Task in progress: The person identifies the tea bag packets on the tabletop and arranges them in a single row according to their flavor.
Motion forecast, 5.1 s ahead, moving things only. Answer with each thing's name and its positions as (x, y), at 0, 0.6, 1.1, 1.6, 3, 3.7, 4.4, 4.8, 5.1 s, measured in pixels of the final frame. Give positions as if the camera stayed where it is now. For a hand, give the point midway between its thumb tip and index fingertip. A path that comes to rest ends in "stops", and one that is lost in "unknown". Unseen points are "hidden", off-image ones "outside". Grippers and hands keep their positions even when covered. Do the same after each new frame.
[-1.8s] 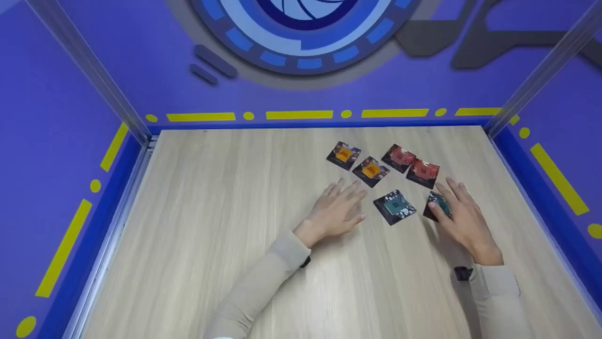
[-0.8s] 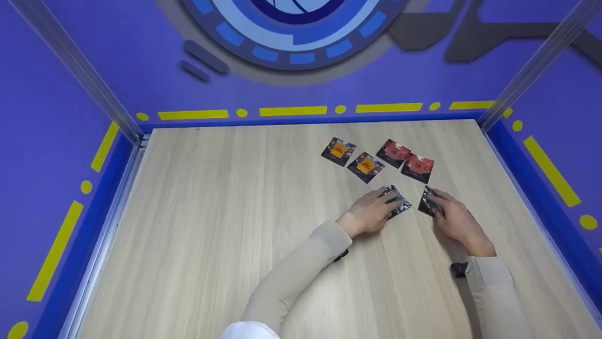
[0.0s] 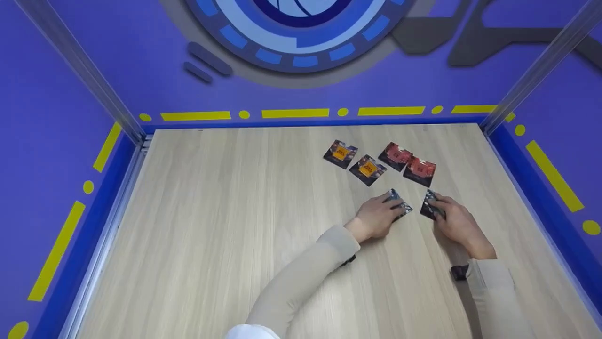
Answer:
teal tea bag packet: (391, 205) (380, 211) (361, 214) (338, 212) (261, 204) (231, 207) (209, 211) stops
left hand: (402, 217) (391, 221) (372, 225) (351, 222) (274, 207) (244, 209) (223, 211) stops

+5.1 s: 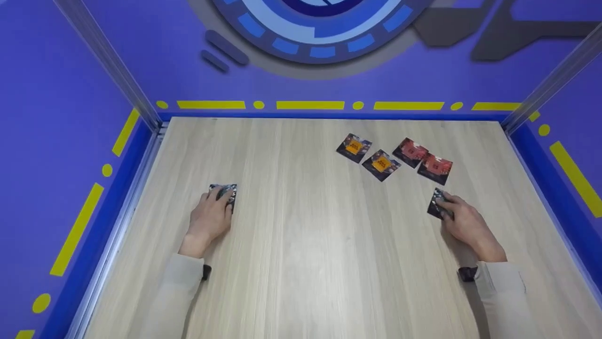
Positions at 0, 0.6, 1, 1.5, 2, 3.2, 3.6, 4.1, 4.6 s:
teal tea bag packet: (444, 205) (421, 204) (399, 203) (377, 201) (355, 199) (293, 200) (277, 199) (262, 199) (254, 199)
right hand: (441, 209) (418, 208) (398, 208) (375, 207) (353, 204) (289, 204) (273, 204) (258, 204) (249, 204)

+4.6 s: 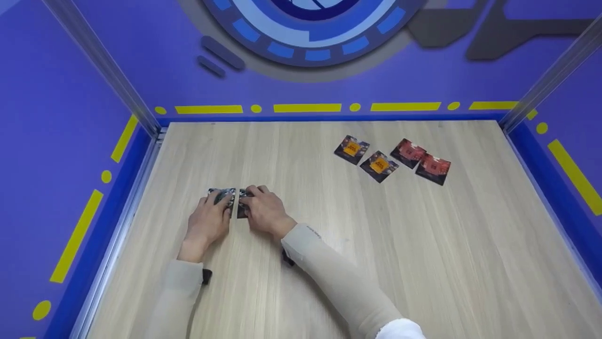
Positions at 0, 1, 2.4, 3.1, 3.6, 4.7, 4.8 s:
right hand: (247, 208) (248, 201) (334, 147) (350, 150) (347, 152) (341, 160) (340, 162)

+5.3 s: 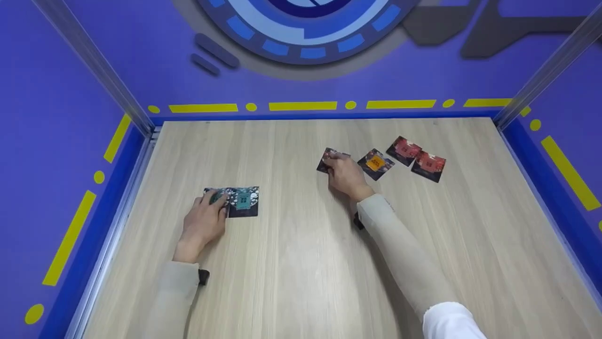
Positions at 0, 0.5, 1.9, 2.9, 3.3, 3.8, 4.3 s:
orange tea bag packet: (333, 162) (323, 173) (290, 194) (273, 200) stops
right hand: (329, 169) (318, 181) (287, 202) (271, 209) (270, 208) (278, 200) (301, 189)

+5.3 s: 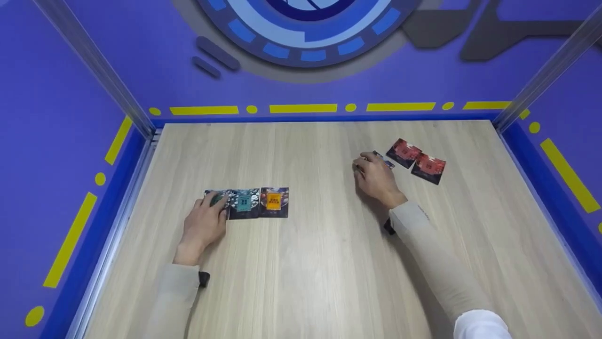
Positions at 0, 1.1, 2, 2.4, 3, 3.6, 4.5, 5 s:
orange tea bag packet: (375, 166) (373, 168) (361, 177) (355, 181) (335, 190) (322, 194) (307, 201) (304, 201)
right hand: (358, 170) (371, 173) (359, 184) (352, 188) (334, 196) (320, 200) (305, 208) (303, 209)

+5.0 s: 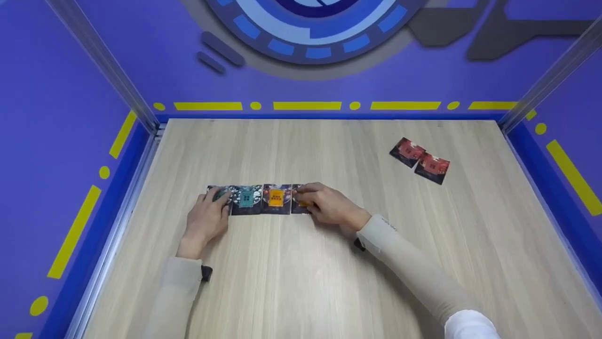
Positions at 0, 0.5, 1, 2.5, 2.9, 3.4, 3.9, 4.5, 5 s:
red tea bag packet: (407, 152) (407, 152) (407, 152) (407, 152) (406, 152) (404, 152) (398, 156) (387, 163) (376, 169)
right hand: (305, 207) (308, 202) (327, 189) (397, 153) (404, 153) (399, 155) (394, 159) (383, 166) (373, 174)

